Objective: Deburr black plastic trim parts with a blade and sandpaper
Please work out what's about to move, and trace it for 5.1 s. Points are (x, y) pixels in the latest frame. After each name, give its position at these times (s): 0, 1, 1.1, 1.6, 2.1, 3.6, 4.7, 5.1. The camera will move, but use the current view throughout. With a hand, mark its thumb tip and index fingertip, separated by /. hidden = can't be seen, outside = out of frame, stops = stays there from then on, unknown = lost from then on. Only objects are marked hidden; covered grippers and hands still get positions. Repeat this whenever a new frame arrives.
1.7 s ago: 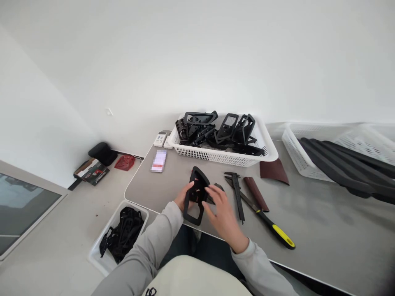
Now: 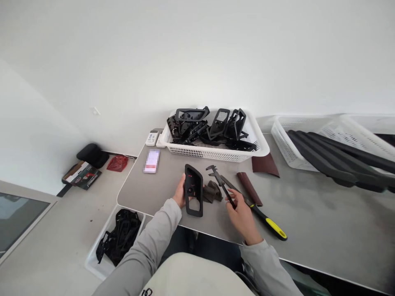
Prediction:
black plastic trim bezel: (194, 190) (202, 198) (201, 198) stops
black caliper: (222, 186) (214, 200) (216, 202) (218, 204) (219, 202) (211, 227) (220, 203) (223, 204)
left hand: (185, 173)/(199, 178) (195, 178)/(213, 185) (195, 179)/(212, 186) (196, 179)/(212, 187) (196, 179)/(211, 187) (194, 178)/(209, 185) stops
right hand: (227, 200)/(227, 190) (217, 204)/(217, 204) (221, 206)/(217, 200) (222, 210)/(217, 198) (228, 209)/(222, 203) (219, 232)/(213, 223) (227, 213)/(222, 203) (226, 211)/(225, 200)

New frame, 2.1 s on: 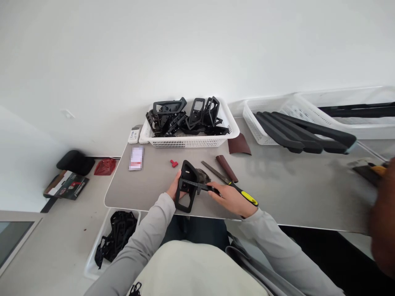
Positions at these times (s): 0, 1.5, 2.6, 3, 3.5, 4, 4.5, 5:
black caliper: (201, 186) (196, 209) (202, 186) stops
right hand: (209, 191)/(205, 186) (204, 213)/(199, 206) (209, 194)/(205, 186) (209, 193)/(207, 184) (208, 193)/(207, 183) (207, 193)/(205, 183) stops

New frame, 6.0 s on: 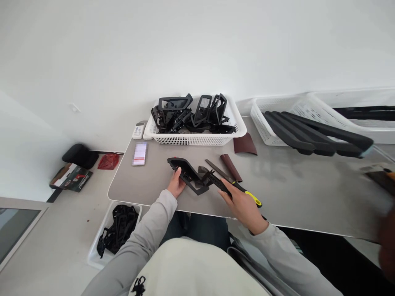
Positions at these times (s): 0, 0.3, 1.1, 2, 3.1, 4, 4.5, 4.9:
black plastic trim bezel: (188, 175) (186, 174) (185, 174) (181, 171) (189, 177) (190, 178) (189, 176) (180, 169)
black caliper: (217, 182) (215, 184) (214, 184) (210, 184) (208, 176) (209, 180) (217, 174) (209, 184)
left hand: (180, 167)/(183, 166) (180, 168)/(180, 166) (179, 168)/(179, 164) (179, 168)/(177, 164) (181, 169)/(189, 171) (182, 170)/(191, 172) (183, 172)/(187, 173) (182, 171)/(180, 165)
right hand: (220, 189)/(219, 178) (221, 194)/(222, 183) (217, 194)/(220, 186) (208, 189)/(207, 180) (208, 182)/(208, 169) (210, 188)/(210, 178) (218, 183)/(218, 175) (207, 193)/(206, 184)

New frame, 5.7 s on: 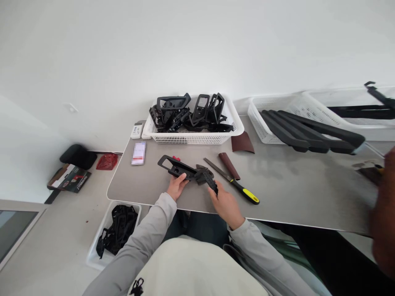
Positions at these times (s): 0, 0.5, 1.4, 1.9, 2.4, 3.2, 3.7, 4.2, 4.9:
black plastic trim bezel: (177, 168) (178, 168) (179, 169) (182, 172) (192, 178) (188, 188) (188, 188) (184, 191) (181, 192)
black caliper: (209, 180) (208, 180) (215, 174) (214, 171) (212, 167) stops
metal file with yellow and black handle: (233, 182) (233, 182) (233, 182) (233, 182) (233, 182) (233, 182) (232, 182) (225, 192) (220, 210)
left hand: (186, 174)/(182, 167) (187, 175)/(182, 169) (178, 170)/(181, 170) (176, 169)/(185, 170) (185, 174)/(191, 172) (184, 169)/(187, 172) (186, 169)/(186, 173) (186, 169)/(183, 174) (185, 168)/(181, 175)
right hand: (211, 189)/(214, 181) (208, 188)/(209, 181) (216, 182)/(216, 174) unknown

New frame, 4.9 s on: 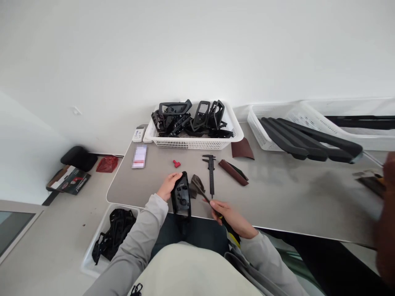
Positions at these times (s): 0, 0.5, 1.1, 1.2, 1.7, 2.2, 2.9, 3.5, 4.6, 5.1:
black plastic trim bezel: (181, 197) (181, 194) (183, 185) (183, 184) (181, 187) (179, 190) (180, 186) (173, 176) (183, 192) (185, 191)
metal file with yellow and black handle: (219, 215) (220, 176) (218, 170) (217, 170) (222, 170) (225, 175) (226, 174) (213, 182) (215, 171) (216, 172)
left hand: (185, 172)/(181, 179) (191, 167)/(188, 174) (194, 162)/(192, 167) (194, 163)/(192, 168) (195, 170)/(193, 173) (196, 173)/(193, 176) (195, 165)/(191, 170) (178, 146)/(176, 157) (190, 167)/(190, 170) unknown
right hand: (208, 199)/(201, 202) (209, 172)/(204, 168) (206, 168)/(201, 165) (206, 169)/(200, 166) (208, 173)/(203, 173) (210, 174)/(205, 177) (211, 168)/(207, 169) (199, 190)/(196, 191) (205, 171)/(201, 167) (204, 172)/(201, 168)

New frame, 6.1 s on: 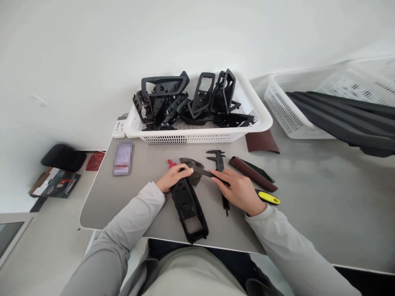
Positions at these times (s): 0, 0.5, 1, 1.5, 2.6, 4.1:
black plastic trim bezel: (189, 207) (188, 207) (187, 207) (186, 207) (191, 202) (177, 208)
left hand: (193, 171)/(188, 175) (190, 164)/(189, 174) (189, 163)/(189, 175) (190, 163)/(189, 175) (190, 172)/(192, 167) (198, 192)/(202, 179)
right hand: (213, 177)/(209, 170) (213, 180)/(207, 173) (210, 183)/(204, 176) (210, 183)/(203, 177) (214, 176)/(210, 169) (215, 186)/(207, 181)

